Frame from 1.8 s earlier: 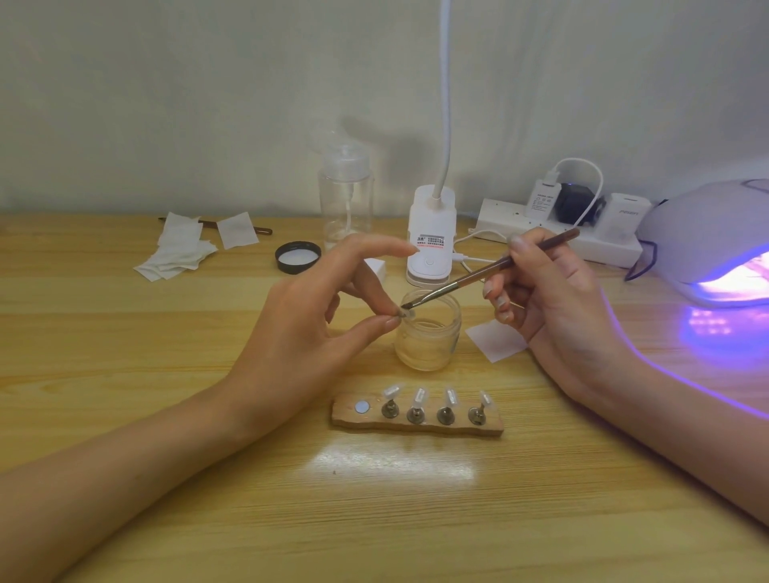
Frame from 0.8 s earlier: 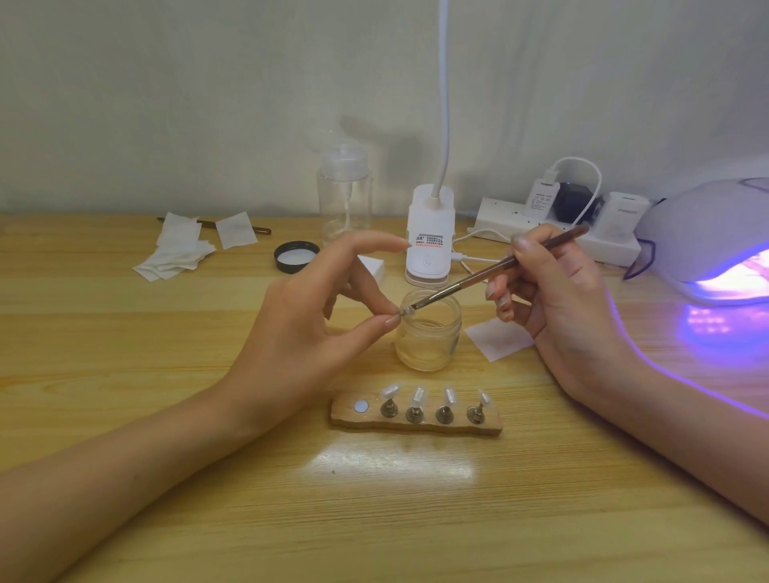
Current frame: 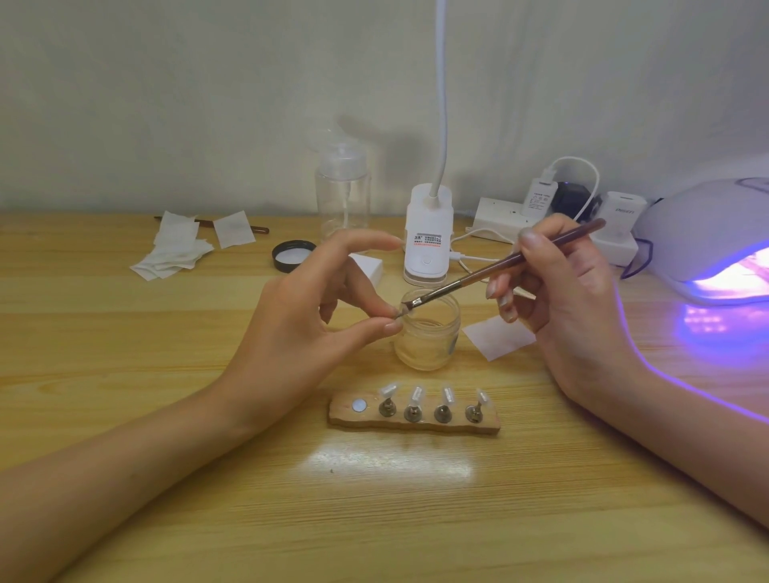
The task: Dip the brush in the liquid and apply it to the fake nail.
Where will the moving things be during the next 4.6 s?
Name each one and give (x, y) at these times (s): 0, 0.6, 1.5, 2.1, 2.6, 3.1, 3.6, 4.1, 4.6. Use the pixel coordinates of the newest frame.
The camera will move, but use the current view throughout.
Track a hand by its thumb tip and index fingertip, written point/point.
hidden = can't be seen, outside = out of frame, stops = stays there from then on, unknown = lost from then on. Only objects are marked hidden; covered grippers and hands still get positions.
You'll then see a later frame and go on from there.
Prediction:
brown-handled nail brush: (505, 263) (510, 267) (514, 272) stops
fake nail on metal stand: (400, 310) (400, 312) (404, 313) (350, 280) (365, 398) (352, 395) (338, 406) stops
left hand: (405, 314)/(397, 236) (411, 319)/(396, 230) (407, 317)/(392, 224) (371, 296)/(355, 185) (376, 406)/(382, 293) (376, 416)/(376, 289) (364, 359)/(351, 312) (405, 426)/(388, 326) (386, 426)/(395, 323)
right hand: (522, 232)/(523, 252) (525, 235)/(529, 256) (527, 242)/(531, 259) (535, 238)/(545, 254) stops

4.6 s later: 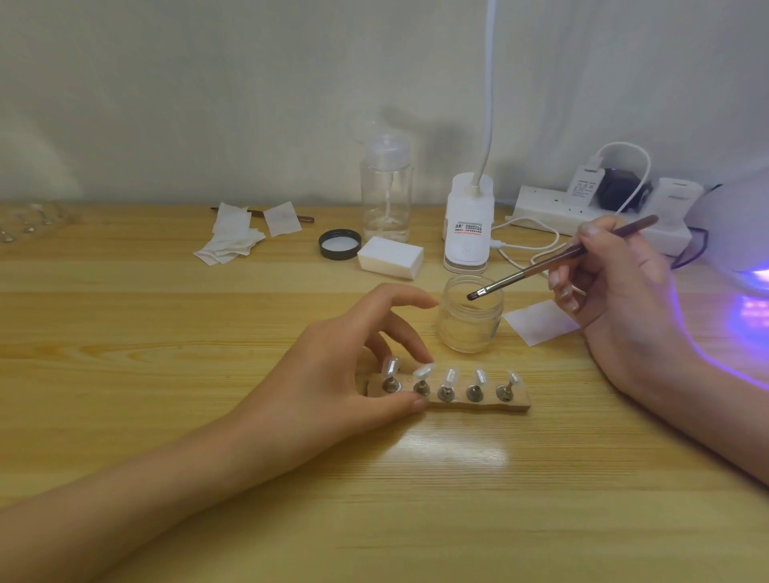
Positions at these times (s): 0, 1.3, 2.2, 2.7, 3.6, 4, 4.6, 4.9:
brown-handled nail brush: (562, 257) (528, 268) (533, 264) (553, 258) (550, 254) (545, 256) (552, 254) (553, 253)
fake nail on metal stand: (422, 382) (422, 221) (431, 278) (440, 282) (448, 291) stops
left hand: (431, 401)/(442, 305) (439, 208)/(414, 83) (440, 280)/(427, 197) (437, 289)/(425, 237) (441, 294)/(434, 238) (443, 293)/(436, 238) (446, 292)/(446, 227) (447, 292)/(447, 228)
right hand: (576, 224)/(587, 239) (530, 241)/(534, 259) (541, 234)/(541, 252) (577, 225)/(575, 242) (575, 222)/(573, 245) (572, 218)/(574, 242) (570, 218)/(583, 241) (573, 219)/(581, 241)

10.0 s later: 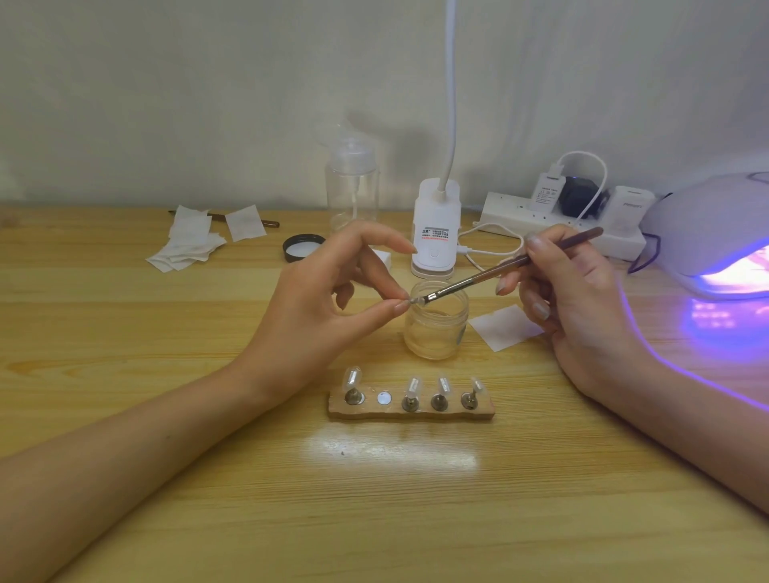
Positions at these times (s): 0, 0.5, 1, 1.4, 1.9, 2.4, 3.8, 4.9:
brown-handled nail brush: (512, 264) (512, 264) (513, 258) (515, 257) (507, 263) (515, 260) (516, 261) (572, 246)
right hand: (531, 228)/(539, 253) (536, 227)/(539, 250) (538, 221)/(542, 249) (537, 223)/(544, 248) (529, 227)/(536, 251) (538, 226)/(544, 249) (535, 228)/(544, 252) (590, 221)/(595, 224)

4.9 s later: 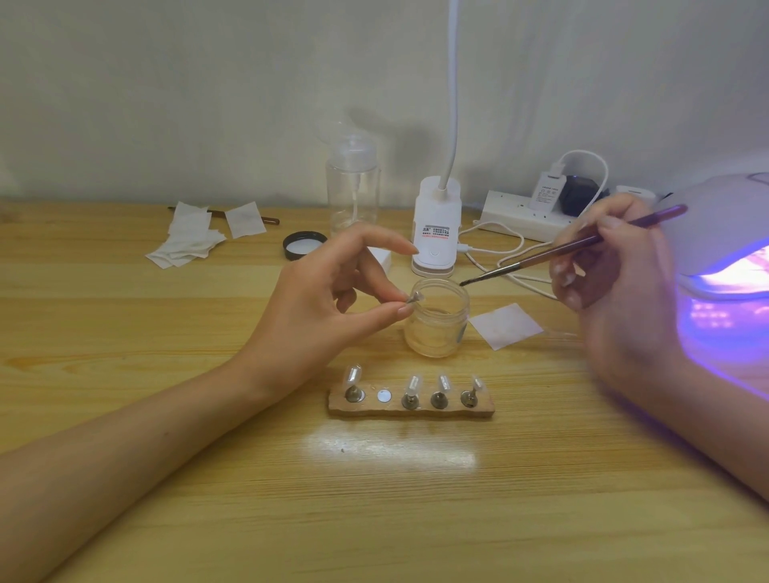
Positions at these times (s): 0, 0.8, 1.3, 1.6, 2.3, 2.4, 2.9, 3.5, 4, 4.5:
brown-handled nail brush: (573, 245) (527, 254) (506, 264) (515, 261) (510, 265) (511, 264) (514, 261) (505, 264) (508, 265) (515, 261)
left hand: (415, 301)/(411, 249) (411, 299)/(412, 249) (412, 297)/(412, 248) (414, 296)/(414, 245) (414, 295)/(414, 245) (416, 295)/(416, 244) (413, 297)/(418, 248) (412, 296)/(416, 248) (413, 297)/(414, 242) (414, 296)/(414, 230)
right hand: (591, 220)/(596, 223) (553, 219)/(558, 239) (539, 223)/(537, 251) (545, 222)/(545, 250) (540, 222)/(535, 252) (543, 222)/(539, 251) (544, 222)/(542, 253) (538, 222)/(537, 252) (535, 222)/(536, 254) (539, 223)/(545, 251)

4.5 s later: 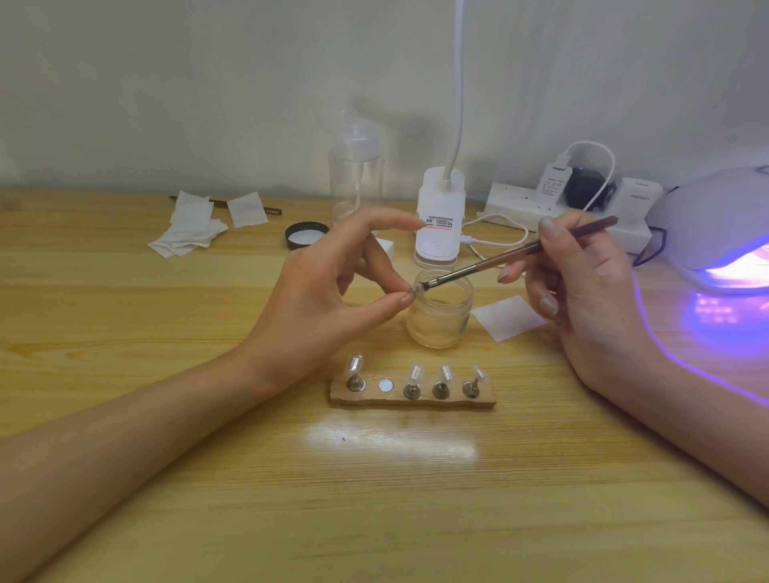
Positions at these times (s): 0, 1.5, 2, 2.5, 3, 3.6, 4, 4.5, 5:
brown-handled nail brush: (519, 252) (529, 253) (534, 249) (536, 253) (537, 250) (529, 260) (500, 261) (529, 251) (528, 255)
fake nail on metal stand: (417, 290) (415, 291) (385, 88) (392, 389) (386, 379) stops
fake nail on metal stand: (412, 385) (412, 385) (412, 385) (412, 385) (412, 385) (421, 399) (317, 84) (402, 199) (400, 269)
left hand: (416, 286)/(417, 220) (417, 293)/(412, 231) (402, 104)/outside (403, 380)/(426, 241) (412, 381)/(430, 248) (425, 373)/(475, 326) (351, 113)/(339, 31) (402, 221)/(405, 176) (403, 280)/(393, 212)
right hand: (544, 213)/(550, 242) (555, 213)/(559, 241) (559, 213)/(565, 240) (558, 218)/(567, 238) (560, 216)/(568, 237) (539, 215)/(546, 246) (509, 217)/(517, 246) (554, 208)/(557, 233) (556, 218)/(555, 241)

